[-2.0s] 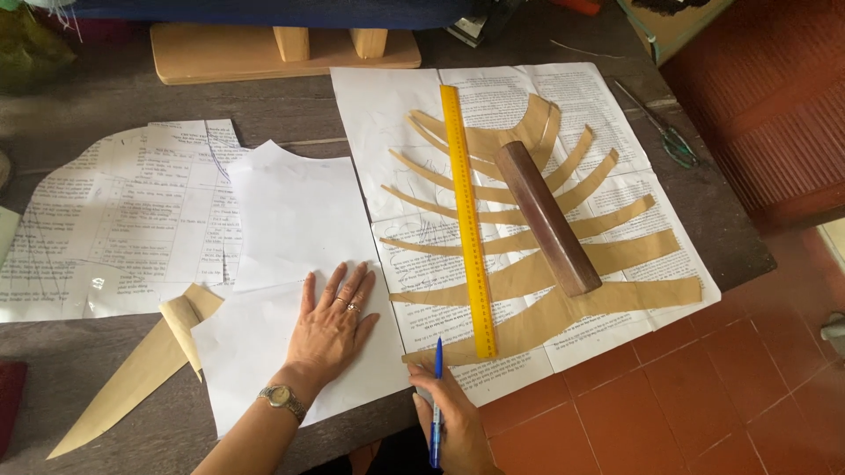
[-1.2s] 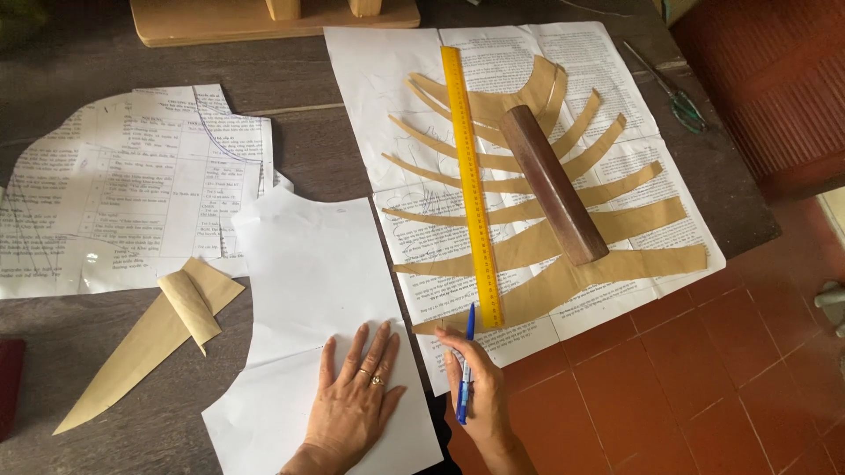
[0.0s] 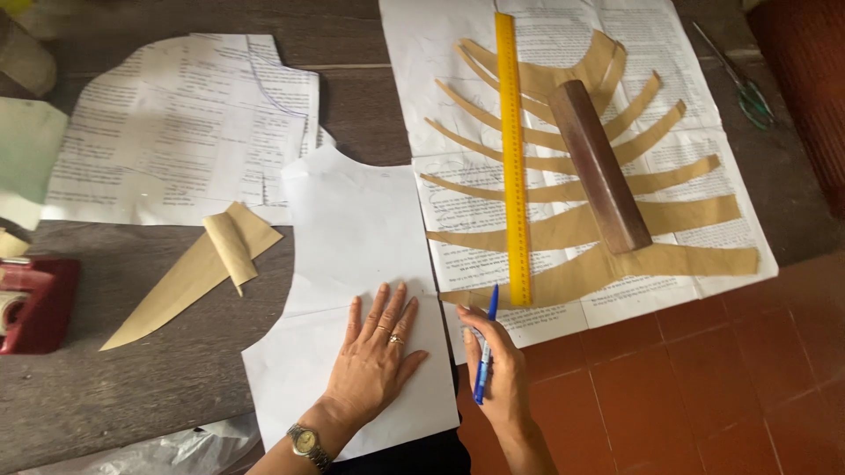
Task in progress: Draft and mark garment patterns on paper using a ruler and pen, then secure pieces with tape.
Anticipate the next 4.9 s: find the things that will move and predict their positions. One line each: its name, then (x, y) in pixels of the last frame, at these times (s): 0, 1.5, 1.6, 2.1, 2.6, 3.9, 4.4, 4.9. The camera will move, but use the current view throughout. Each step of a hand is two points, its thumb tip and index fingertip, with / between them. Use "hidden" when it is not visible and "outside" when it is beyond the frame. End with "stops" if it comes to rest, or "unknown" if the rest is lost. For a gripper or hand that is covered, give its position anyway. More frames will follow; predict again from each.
white paper bodice pattern: (351, 290) (355, 288) (354, 287) (344, 290) (344, 286) (336, 226) (336, 223) (336, 217)
blue ballpoint pen: (486, 344) (420, 351) (419, 350) (400, 337) (478, 338) (488, 342) (483, 337) (481, 335)
left hand: (423, 353)/(414, 300) (367, 354)/(373, 307) (367, 355)/(372, 307) (324, 350)/(332, 304) (406, 340)/(407, 292) (416, 296)/(413, 247) (417, 289)/(411, 243) (413, 274)/(406, 217)
right hand: (466, 335)/(460, 318) (400, 357)/(397, 333) (399, 356)/(396, 331) (385, 347)/(378, 322) (459, 326)/(455, 312) (471, 331)/(466, 315) (464, 328)/(458, 312) (462, 326)/(457, 310)

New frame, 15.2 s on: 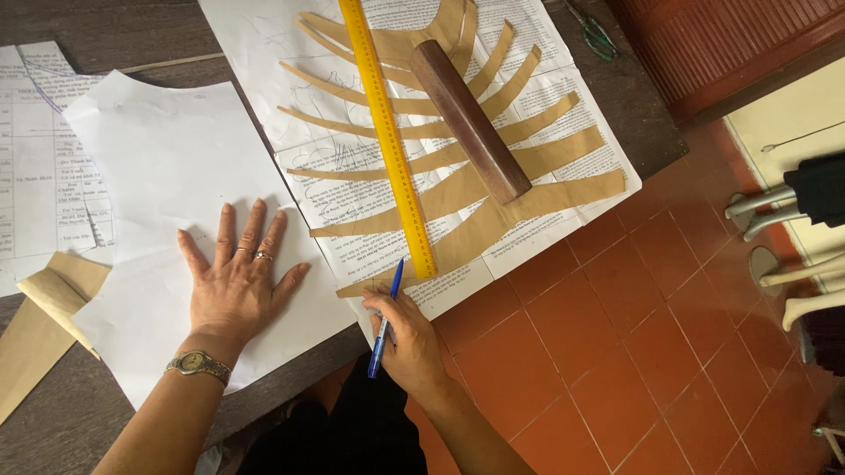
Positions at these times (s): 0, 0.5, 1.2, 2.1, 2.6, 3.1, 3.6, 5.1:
white paper bodice pattern: (194, 234) (193, 233) (194, 233) (197, 230) (200, 229) (197, 231) (199, 228) (203, 196)
blue ballpoint pen: (385, 318) (386, 318) (387, 319) (389, 317) (391, 316) (390, 317) (389, 316) (394, 288)

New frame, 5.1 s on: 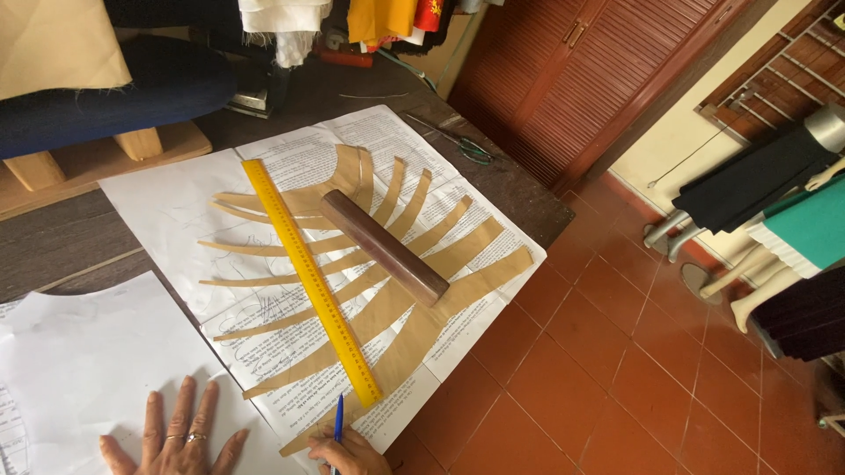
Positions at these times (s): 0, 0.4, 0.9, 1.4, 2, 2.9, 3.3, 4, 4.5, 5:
white paper bodice pattern: (119, 402) (123, 403) (120, 408) (120, 410) (124, 410) (117, 448) (108, 452) (104, 447) (105, 446) (85, 454)
blue ballpoint pen: (338, 433) (338, 436) (336, 445) (336, 452) (335, 456) (335, 468) (334, 471) (400, 397) (366, 335) (362, 340)
right hand: outside/(306, 451) outside/(307, 449) outside/(308, 450) (314, 474)/(310, 451) outside/(307, 452) (322, 472)/(308, 460) (319, 473)/(308, 464) (379, 401)/(372, 390) (338, 358)/(353, 334) (339, 362)/(351, 344)

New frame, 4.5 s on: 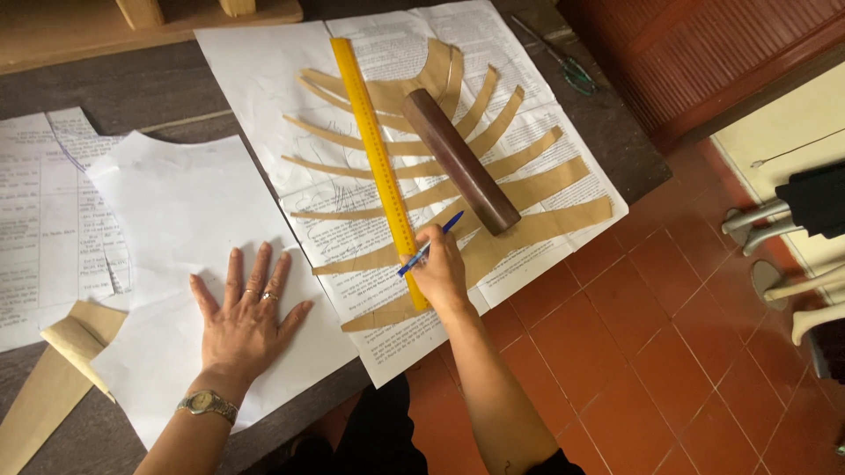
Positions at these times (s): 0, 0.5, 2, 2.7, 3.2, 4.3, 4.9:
white paper bodice pattern: (207, 277) (193, 278) (173, 295) outside stops
blue ballpoint pen: (430, 244) (426, 248) (393, 263) outside outside stops
left hand: (312, 304)/(290, 255) (309, 308)/(284, 253) (308, 307)/(286, 257) outside outside outside outside
right hand: (399, 259)/(418, 240) (400, 263)/(415, 249) (370, 261)/(373, 252) (37, 386)/(5, 384) outside outside outside

